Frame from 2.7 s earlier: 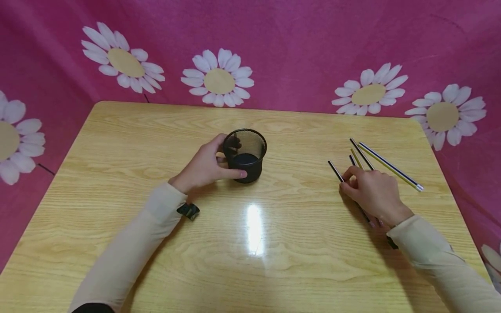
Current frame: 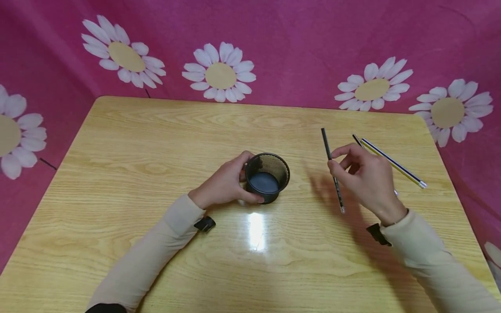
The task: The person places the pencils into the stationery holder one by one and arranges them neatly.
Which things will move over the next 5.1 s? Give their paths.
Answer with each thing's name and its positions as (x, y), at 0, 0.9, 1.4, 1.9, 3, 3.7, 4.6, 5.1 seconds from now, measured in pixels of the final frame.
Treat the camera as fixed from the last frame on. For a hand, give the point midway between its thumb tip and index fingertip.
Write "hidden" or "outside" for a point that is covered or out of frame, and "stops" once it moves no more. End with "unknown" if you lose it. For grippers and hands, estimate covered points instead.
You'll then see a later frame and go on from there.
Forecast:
black pencil: (333, 170) (319, 155) (310, 141) (297, 135) (262, 162) (252, 166) stops
right hand: (330, 160) (319, 147) (312, 137) (299, 134) (267, 161) (256, 164) (275, 152) (307, 152)

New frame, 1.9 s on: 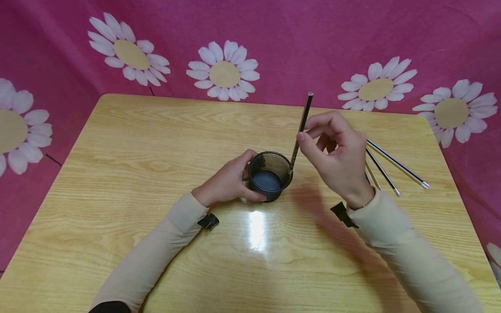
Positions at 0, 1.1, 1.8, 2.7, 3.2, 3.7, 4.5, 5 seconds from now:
black pencil: (301, 133) (265, 161) (256, 165) stops
right hand: (303, 132) (271, 160) (259, 163) (278, 150) (311, 151) (336, 158) (364, 170) (364, 176)

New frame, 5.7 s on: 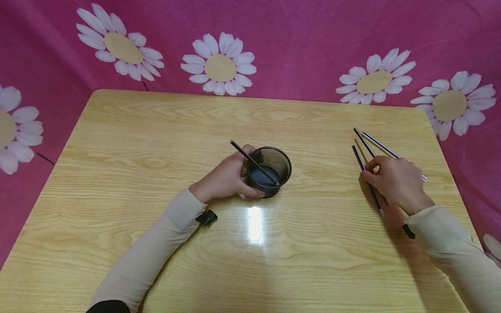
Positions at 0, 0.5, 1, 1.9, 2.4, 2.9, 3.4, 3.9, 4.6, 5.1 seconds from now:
dark blue pencil: (368, 180) (367, 172) (362, 165) (353, 158) (345, 154) (335, 149) (320, 142) (301, 137) (287, 129) (271, 141)
right hand: (363, 172) (364, 163) (360, 157) (353, 151) (344, 148) (336, 143) (322, 138) (304, 135) (290, 130) (276, 140)

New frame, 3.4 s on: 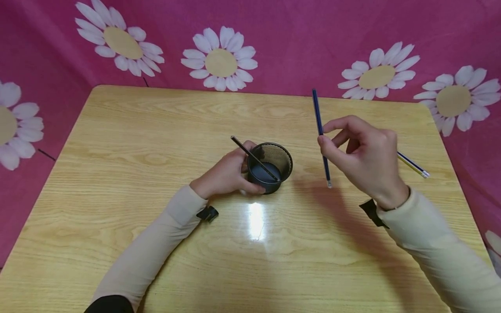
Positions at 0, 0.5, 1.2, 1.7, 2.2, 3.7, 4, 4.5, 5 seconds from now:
dark blue pencil: (322, 138) (303, 133) (288, 125) (273, 137) (269, 146) (256, 154) stops
right hand: (324, 135) (306, 131) (291, 126) (277, 136) (273, 142) (261, 153) (261, 154) (270, 147) (302, 143)

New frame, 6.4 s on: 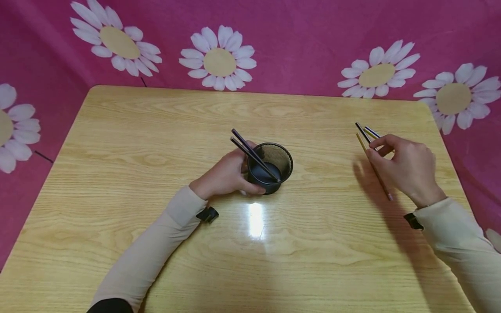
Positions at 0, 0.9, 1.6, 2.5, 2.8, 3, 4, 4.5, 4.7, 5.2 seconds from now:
yellow pencil: (374, 167) (374, 167) (374, 166) (356, 159) (354, 154) (349, 150) (320, 135) (305, 127) (294, 125) (282, 123)
right hand: (368, 148) (371, 159) (370, 161) (355, 153) (354, 151) (350, 149) (324, 139) (308, 133) (299, 131) (286, 129)

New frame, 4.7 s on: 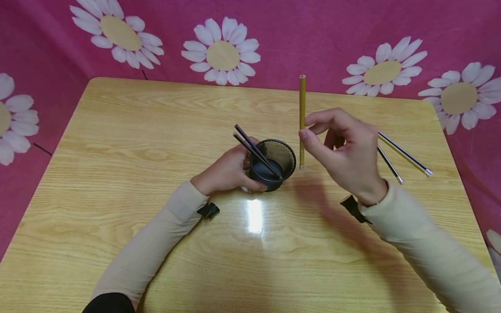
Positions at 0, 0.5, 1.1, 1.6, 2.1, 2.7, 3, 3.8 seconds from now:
yellow pencil: (302, 123) (289, 120) (274, 134) (266, 144) (263, 148) (261, 149) stops
right hand: (304, 128) (292, 126) (278, 137) (271, 144) (267, 149) (266, 150) (266, 150) (289, 137)

